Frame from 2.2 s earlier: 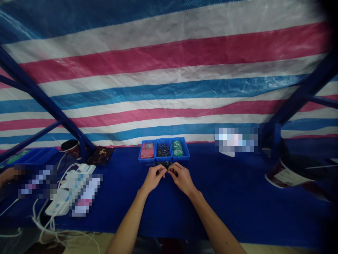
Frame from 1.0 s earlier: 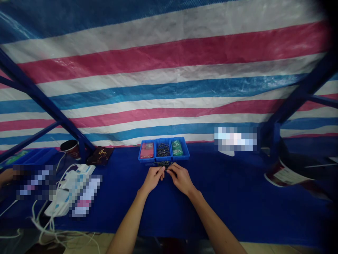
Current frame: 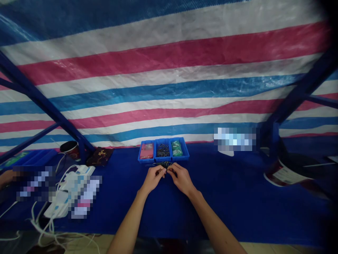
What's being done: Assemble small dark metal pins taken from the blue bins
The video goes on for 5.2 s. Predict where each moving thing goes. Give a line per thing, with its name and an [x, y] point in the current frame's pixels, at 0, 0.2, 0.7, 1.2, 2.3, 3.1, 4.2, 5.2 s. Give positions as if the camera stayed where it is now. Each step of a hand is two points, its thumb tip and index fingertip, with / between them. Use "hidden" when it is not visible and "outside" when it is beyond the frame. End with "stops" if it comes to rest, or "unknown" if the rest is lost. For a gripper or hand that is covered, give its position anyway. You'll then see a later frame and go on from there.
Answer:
small dark metal pin: [167, 170] [167, 170] [167, 170] [168, 169] [176, 157] hidden hidden hidden
small dark metal pin: hidden hidden hidden hidden hidden [176, 167] [171, 171] [170, 172]
left hand: [166, 169]/[165, 176] [166, 169]/[166, 175] [166, 170]/[167, 175] [167, 170]/[167, 175] [157, 163]/[159, 167] [158, 162]/[160, 166] [167, 170]/[169, 173] [169, 173]/[170, 176]
right hand: [169, 170]/[168, 172] [169, 170]/[167, 172] [169, 170]/[167, 172] [170, 168]/[172, 174] [177, 157]/[175, 158] [179, 168]/[177, 167] [175, 170]/[171, 171] [172, 172]/[169, 173]

